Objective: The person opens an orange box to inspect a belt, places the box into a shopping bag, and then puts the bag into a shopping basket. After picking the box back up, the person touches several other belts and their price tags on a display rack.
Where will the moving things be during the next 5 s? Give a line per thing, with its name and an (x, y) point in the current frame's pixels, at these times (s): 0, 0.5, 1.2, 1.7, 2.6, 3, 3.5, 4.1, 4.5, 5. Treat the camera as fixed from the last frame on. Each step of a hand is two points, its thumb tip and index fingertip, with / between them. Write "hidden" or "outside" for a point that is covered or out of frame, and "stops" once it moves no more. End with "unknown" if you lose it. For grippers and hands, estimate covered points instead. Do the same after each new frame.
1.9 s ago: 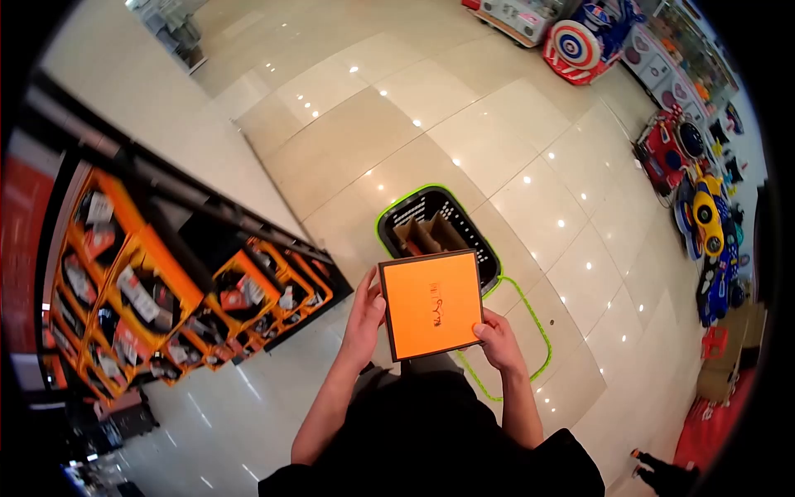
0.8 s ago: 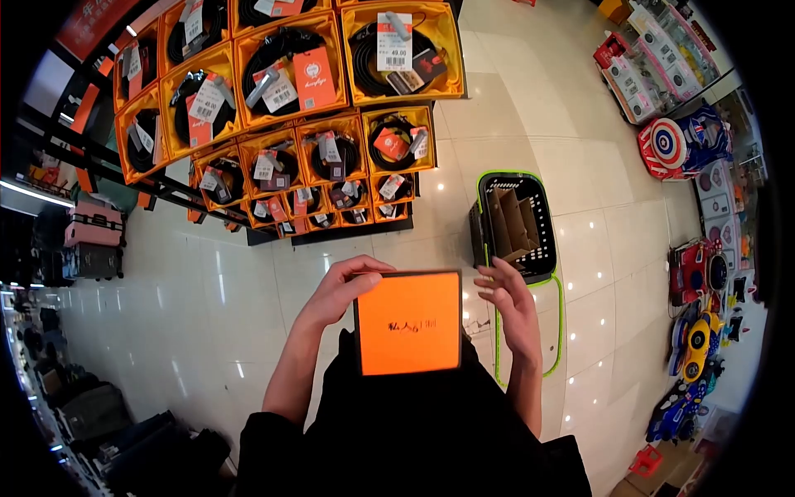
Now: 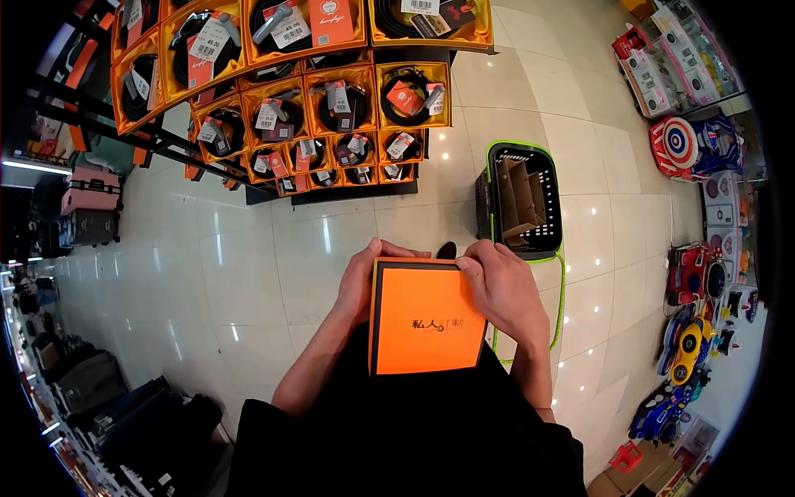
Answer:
orange box tray with black belt: (425, 318) (419, 313) (368, 254) (400, 271) (490, 341) (502, 348) (425, 344) (342, 275) (356, 248) (362, 246)
orange box lid with dark border: (430, 317) (431, 327) (549, 275) (495, 272) (497, 341) hidden hidden hidden hidden hidden
left hand: (375, 237)/(409, 256) (377, 308)/(382, 273) (327, 265)/(330, 230) (355, 271)/(379, 255) (460, 353)/(458, 326) (478, 360)/(443, 321) (365, 320)/(374, 303) (299, 278)/(297, 241) (334, 238)/(331, 214) (321, 204)/(330, 206)
right hand: (462, 261)/(475, 264) (468, 296)/(480, 272) (574, 315)/(584, 312) (502, 321)/(502, 323) (544, 338)/(532, 312) (539, 357)/(523, 320) (466, 340)/(454, 298) (398, 272)/(388, 249) (396, 240)/(399, 207) (404, 233)/(402, 200)

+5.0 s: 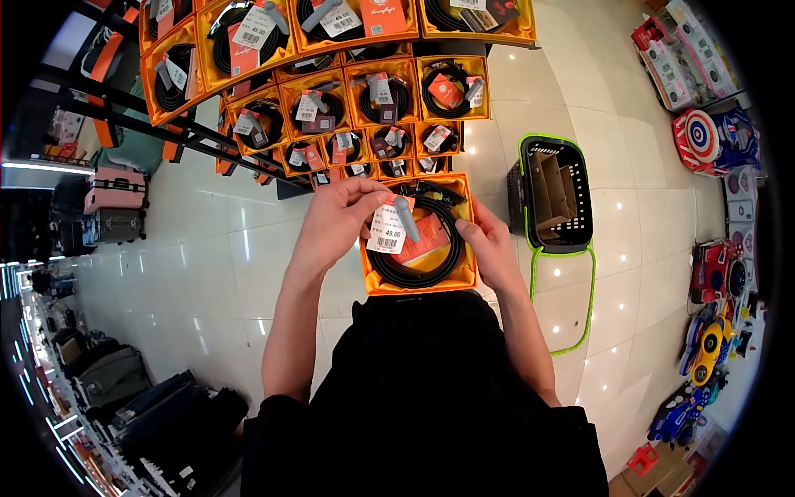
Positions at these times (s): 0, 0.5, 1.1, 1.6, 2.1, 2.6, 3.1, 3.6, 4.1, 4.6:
orange box tray with black belt: (417, 235) (384, 252) (380, 228) (476, 105) (498, 49) (477, 32) (477, 26) hidden hidden hidden
left hand: (380, 192)/(388, 194) (353, 244)/(346, 221) (351, 244)/(346, 215) (444, 116)/(435, 107) (438, 69)/(428, 76) (412, 66)/(401, 54) (422, 64)/(412, 54) (422, 72)/(411, 64) (359, 292)/(356, 304) (360, 304)/(356, 321)
right hand: (460, 221)/(455, 189) (431, 240)/(429, 203) (439, 256)/(432, 242) (519, 134)/(504, 136) (509, 65)/(495, 69) (497, 41)/(489, 45) (487, 38)/(488, 48) (495, 39)/(494, 47) (516, 369)/(523, 369) (520, 369)/(515, 369)

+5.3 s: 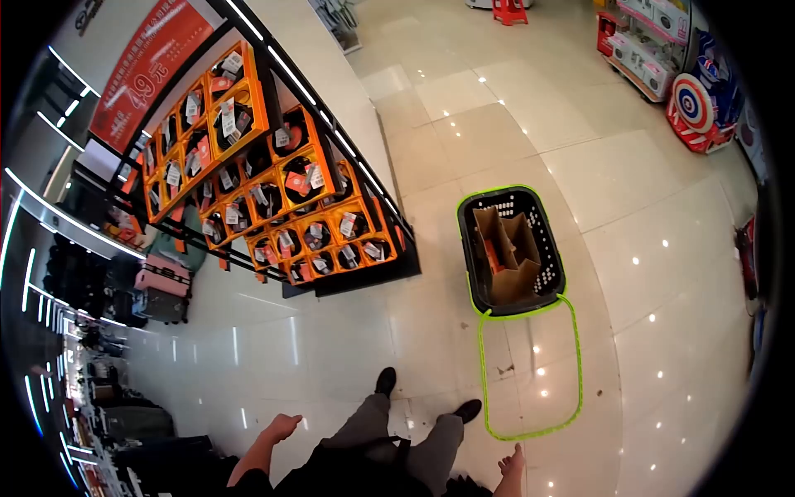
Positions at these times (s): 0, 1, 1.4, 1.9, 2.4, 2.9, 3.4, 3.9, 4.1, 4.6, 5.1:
black shopping basket with green handle: (511, 251) (508, 234) (495, 205) (482, 166) (464, 126) (443, 98) (431, 83) (415, 75) (406, 71) (387, 69) (368, 79)
left hand: (299, 417)/(291, 431) (417, 419)/(410, 427) (514, 341)/(521, 319) (504, 254)/(497, 253) (508, 146)/(492, 153) (454, 89)/(443, 100) (441, 55)/(432, 72) (439, 46)/(437, 57) (421, 41)/(418, 54) (398, 27)/(396, 39) (390, 26)/(391, 35)
right hand: (518, 442)/(515, 451) (561, 385)/(550, 389) (529, 315)/(519, 320) (574, 213)/(587, 220) (525, 128)/(536, 126) (470, 87)/(482, 88) (452, 54)/(458, 54) (447, 41)/(451, 40) (432, 35)/(435, 34) (410, 27)/(412, 27) (395, 25)/(394, 25)

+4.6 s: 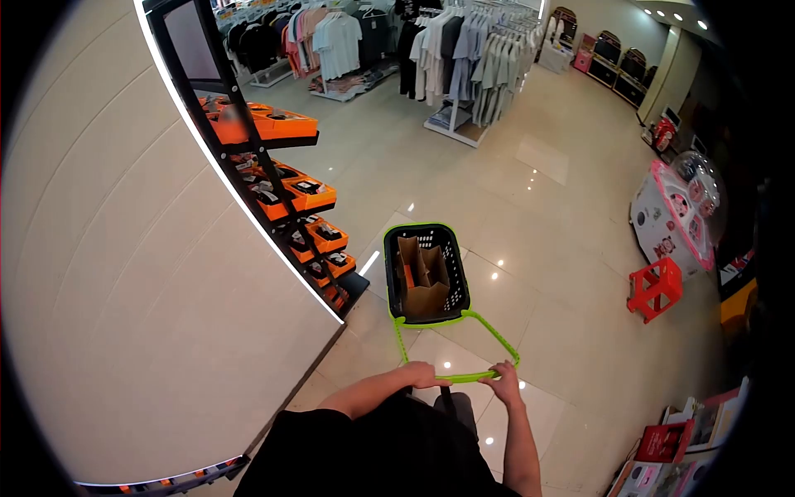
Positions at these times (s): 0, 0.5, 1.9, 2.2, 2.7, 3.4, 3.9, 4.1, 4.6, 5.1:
black shopping basket with green handle: (426, 275) (405, 226) (334, 164) (326, 157) (307, 154) (295, 163) (316, 162) stops
left hand: (450, 386)/(424, 382) (489, 277)/(468, 292) (375, 138)/(372, 154) (362, 127)/(359, 142) (345, 121)/(340, 131) (316, 129)/(318, 134) (324, 150)/(327, 158) (330, 151)/(334, 158) (324, 168)/(328, 174) (329, 180)/(334, 184)
right hand: (479, 383)/(489, 372) (507, 267)/(508, 255) (385, 131)/(387, 130) (370, 118)/(373, 121) (345, 111)/(349, 114) (350, 116)/(351, 116) (379, 97)/(379, 96) (380, 95)/(381, 95) (395, 104)/(396, 105) (342, 125)/(345, 128)

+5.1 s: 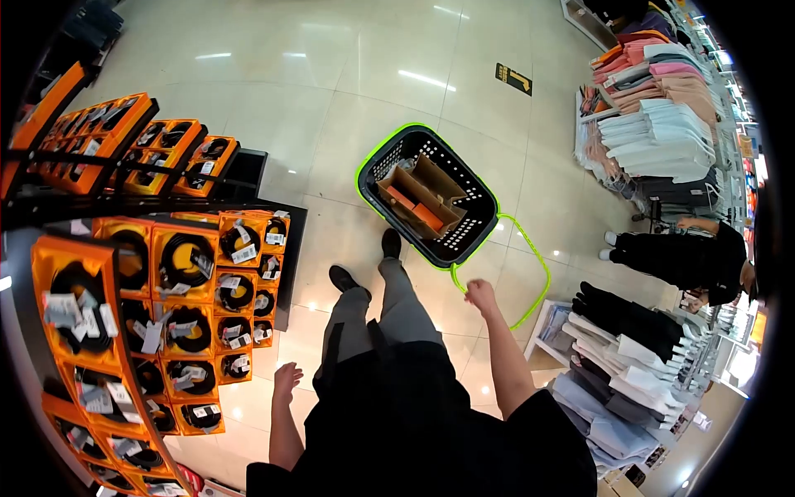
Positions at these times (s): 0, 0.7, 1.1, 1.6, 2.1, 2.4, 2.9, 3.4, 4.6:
large brown paper bag: (416, 204) (411, 210) (421, 196) (448, 239) (422, 364) (414, 367) (420, 378) (463, 350) (451, 254)
left hand: (293, 364)/(296, 365) (292, 354)/(294, 357) (293, 376)/(297, 377) (341, 326)/(335, 312) (356, 372)/(351, 373) (390, 415)/(392, 395) (405, 425)/(405, 419) (442, 370)/(440, 358) (425, 227)/(421, 219)
right hand: (469, 284)/(466, 285) (422, 229)/(428, 230) (432, 222)/(433, 225) (470, 319)/(473, 319) (463, 421)/(466, 419) (477, 414)/(464, 406) (388, 360)/(388, 343) (431, 332)/(432, 311) (498, 301)/(516, 289)

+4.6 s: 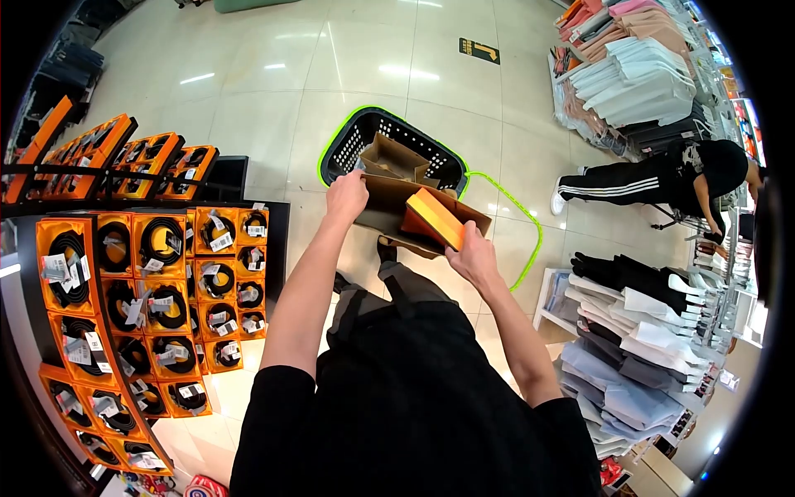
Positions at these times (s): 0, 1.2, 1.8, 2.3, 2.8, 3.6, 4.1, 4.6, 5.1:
large brown paper bag: (412, 216) (418, 196) stops
orange box lid with dark border: (434, 220) (471, 178) (346, 299) (307, 426) (317, 486) (281, 449) (272, 438) (244, 479) (245, 422)
orange box tray with black belt: (439, 216) (478, 179) (347, 302) (309, 428) (317, 487) (283, 450) (270, 437) (258, 410) (206, 425)
left hand: (361, 182)/(359, 176) (367, 171)/(334, 151) (278, 320)/(297, 295) (260, 419)/(273, 400) (258, 471)/(275, 464) (223, 432)/(241, 420) (215, 421)/(235, 399) (244, 429)/(242, 408) (196, 443)/(199, 423)
right hand: (450, 248)/(467, 232) (500, 220)/(513, 210) (391, 282)/(376, 260) (331, 427)/(320, 397) (272, 469)/(279, 461) (230, 440)/(232, 424) (226, 435)/(220, 416) (236, 479)/(214, 447) (281, 435)/(266, 437)

